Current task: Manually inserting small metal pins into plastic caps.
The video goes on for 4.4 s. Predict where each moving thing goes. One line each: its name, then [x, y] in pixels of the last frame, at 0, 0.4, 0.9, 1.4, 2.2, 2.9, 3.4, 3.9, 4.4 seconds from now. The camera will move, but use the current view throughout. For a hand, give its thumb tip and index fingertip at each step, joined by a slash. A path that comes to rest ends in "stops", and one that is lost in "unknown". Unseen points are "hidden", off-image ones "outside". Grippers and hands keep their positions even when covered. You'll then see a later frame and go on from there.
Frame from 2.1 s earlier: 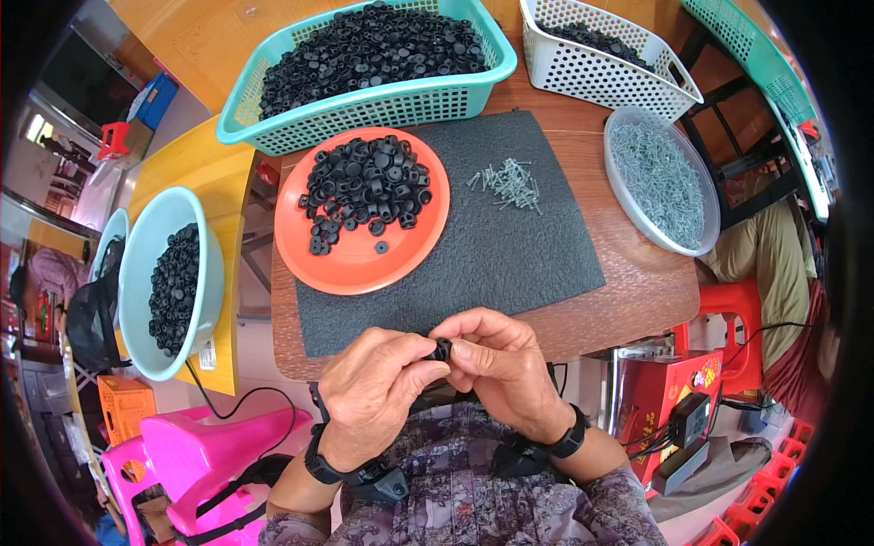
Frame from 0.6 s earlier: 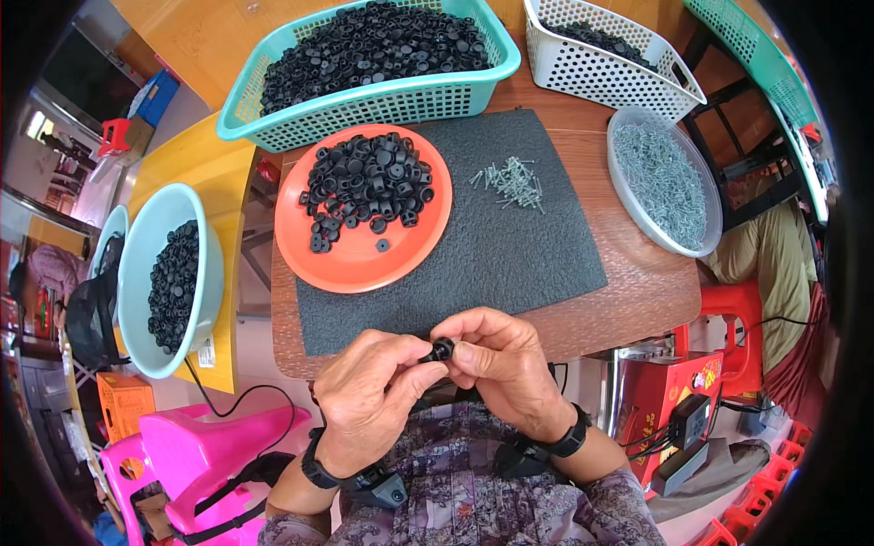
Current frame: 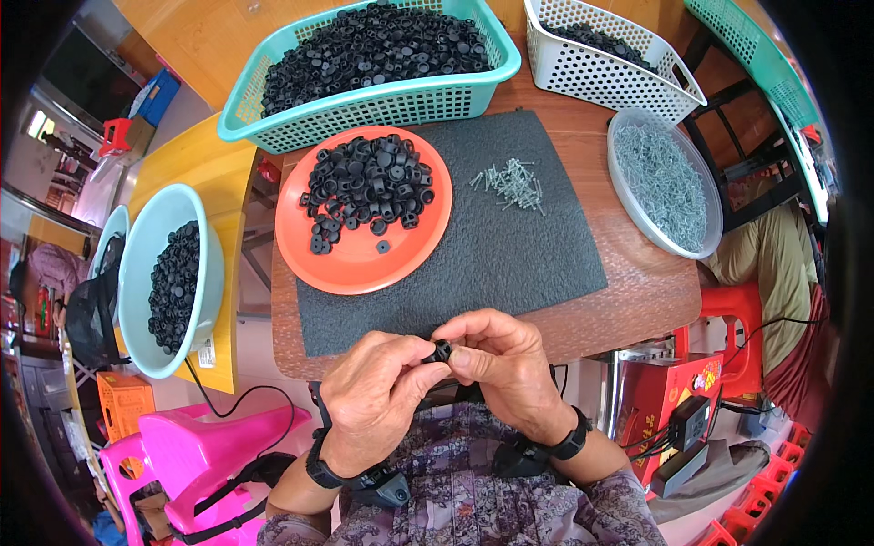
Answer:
black plastic cap assembly: [441, 351] [441, 353] [445, 355] [449, 358] [453, 363] [453, 355] [461, 355] [461, 363] [466, 361]
left hand: [443, 368]/[425, 351] [446, 369]/[419, 349] [447, 367]/[426, 352] [454, 372]/[428, 353] [457, 376]/[426, 365] [457, 368]/[436, 355] [465, 366]/[437, 342] [466, 379]/[439, 353] [471, 379]/[444, 351]
right hand: [452, 356]/[443, 332] [452, 360]/[444, 333] [455, 367]/[450, 338] [458, 365]/[452, 342] [457, 370]/[454, 349] [459, 363]/[455, 342] [463, 365]/[467, 341] [464, 374]/[466, 348] [472, 371]/[472, 347]

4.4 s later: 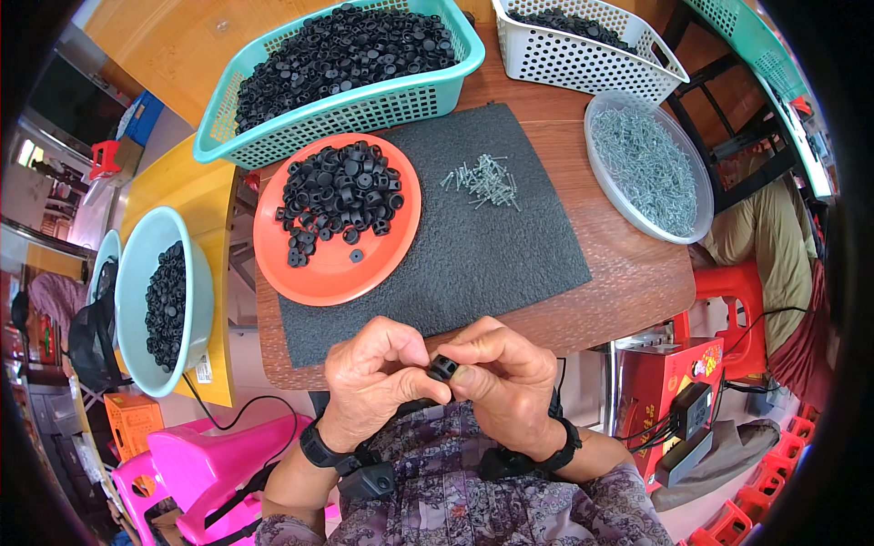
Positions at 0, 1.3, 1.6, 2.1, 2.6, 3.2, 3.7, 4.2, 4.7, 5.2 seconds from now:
black plastic cap assembly: [442, 367] [444, 367] [444, 372] [443, 368] [443, 333] [450, 314] [635, 41] hidden hidden hidden
small black plastic disc: [356, 255] [356, 255] [356, 255] [356, 255] [356, 255] [356, 255] [356, 255] [356, 255] [372, 284] [390, 315]
left hand: [449, 385]/[420, 357] [452, 390]/[421, 353] [455, 392]/[426, 346] [453, 392]/[424, 349] [430, 326]/[430, 319] [429, 301]/[432, 313] [354, 291]/[355, 295] [328, 252]/[325, 248] [362, 256]/[352, 248] [345, 267]/[336, 270]
right hand: [450, 376]/[447, 352] [451, 374]/[449, 355] [454, 377]/[449, 358] [450, 373]/[443, 354] [462, 332]/[446, 316] [476, 305]/[457, 310] [650, 48]/[646, 48] [494, 172]/[483, 165] [462, 179]/[455, 177] [461, 184]/[456, 182]

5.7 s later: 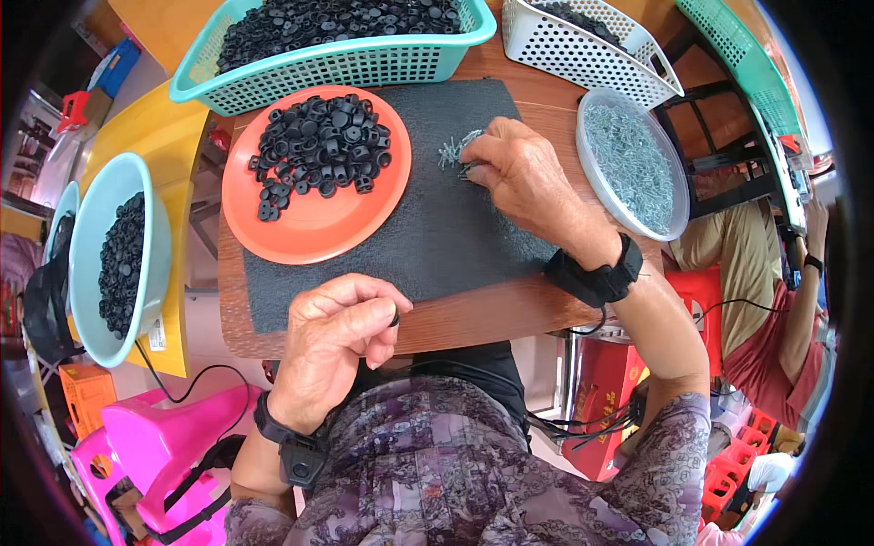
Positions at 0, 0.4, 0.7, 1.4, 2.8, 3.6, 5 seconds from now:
small black plastic disc: [395, 317] [408, 330] [411, 333] hidden [407, 310] [414, 312] [384, 299]
left hand: [384, 303]/[399, 303] [397, 314]/[409, 319] [400, 320]/[412, 321] [399, 317]/[415, 324] [387, 301]/[406, 294] [399, 307]/[407, 298] [376, 297]/[377, 285]
right hand: [482, 165]/[473, 159] [498, 180]/[486, 170] [503, 177]/[492, 165] [428, 160]/[432, 157] [428, 312]/[428, 294] [434, 315]/[435, 303] [405, 304]/[402, 287]

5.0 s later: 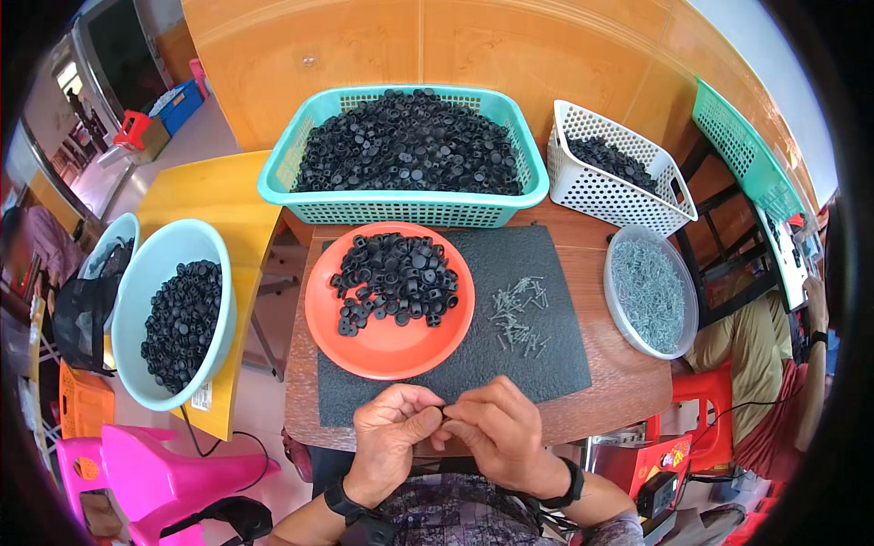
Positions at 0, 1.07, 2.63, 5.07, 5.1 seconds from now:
small black plastic disc: [442, 414] [421, 408] [453, 427] hidden hidden
small metal pin: hidden [429, 406] [461, 427] hidden hidden
black plastic cap: [433, 319] [442, 342] [475, 425] [472, 435] [472, 435]
left hand: [435, 411]/[435, 401] [410, 403]/[412, 396] [450, 433]/[442, 414] [471, 448]/[460, 422] [472, 448]/[460, 422]
right hand: [458, 419]/[460, 407] [451, 347]/[459, 336] [479, 437]/[477, 411] [477, 441]/[480, 430] [477, 441]/[480, 430]

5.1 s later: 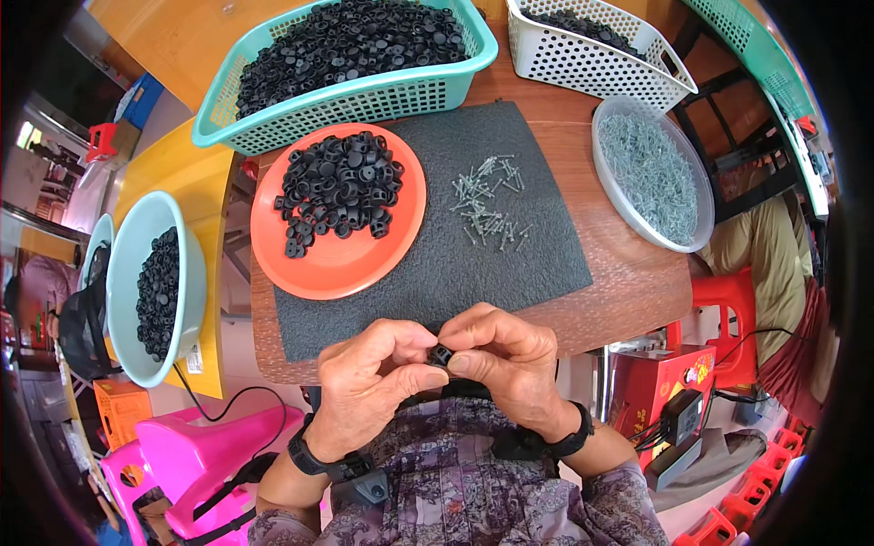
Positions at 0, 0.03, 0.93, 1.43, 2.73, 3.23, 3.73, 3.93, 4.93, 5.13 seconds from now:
left hand: [442, 371]/[425, 339] [443, 371]/[426, 339] [449, 365]/[429, 328] [449, 371]/[441, 327] [453, 384]/[425, 347] [461, 377]/[432, 346] [444, 350]/[432, 328] [438, 333]/[433, 305] [324, 238]/[317, 231] [320, 250]/[315, 244]
right hand: [451, 361]/[451, 348] [451, 361]/[451, 348] [449, 358]/[452, 347] [448, 360]/[448, 345] [454, 366]/[455, 347] [462, 354]/[458, 342] [441, 369]/[441, 328] [494, 297]/[499, 270] [528, 233]/[528, 220] [485, 243]/[492, 236]

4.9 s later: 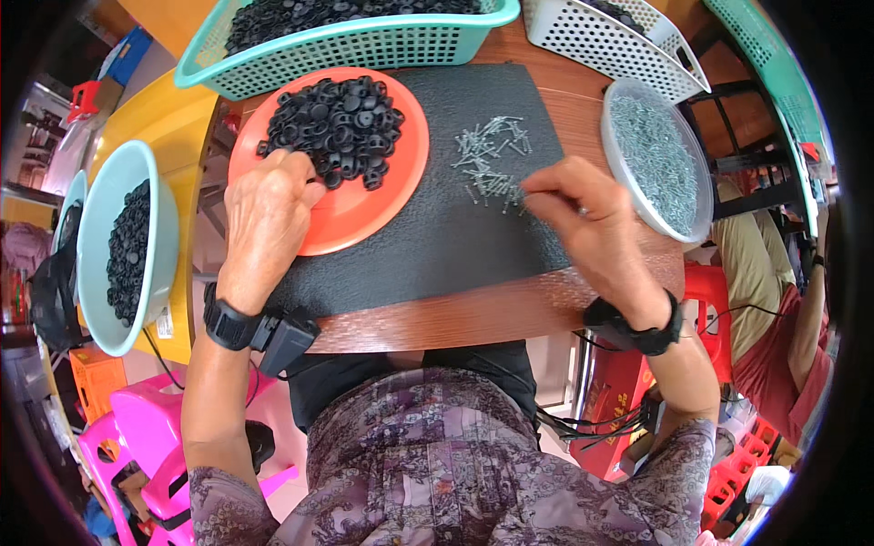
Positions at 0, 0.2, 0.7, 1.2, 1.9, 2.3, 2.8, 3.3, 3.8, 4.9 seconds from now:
small black plastic disc: hidden [298, 189] [386, 304] [406, 307] [422, 312] [418, 308] [400, 298] [376, 300] [375, 301] [386, 295]
small metal pin: hidden hidden hidden hidden [431, 304] [424, 304] [406, 301] [387, 298] [385, 298] [397, 293]
left hand: [312, 188]/[304, 180] [308, 200]/[302, 193] [393, 323]/[383, 279] [410, 325]/[402, 296] [420, 324]/[418, 298] [422, 321]/[415, 293] [396, 302]/[397, 288] [365, 296]/[369, 285] [364, 299]/[367, 287] [375, 296]/[373, 280]
right hand: [536, 199]/[537, 186] [490, 205]/[497, 198] [489, 207]/[490, 198] [492, 222]/[494, 210] [444, 312]/[441, 283] [434, 307]/[434, 283] [417, 295]/[422, 279] [377, 190]/[380, 178] [349, 195]/[342, 183] [429, 319]/[419, 281]

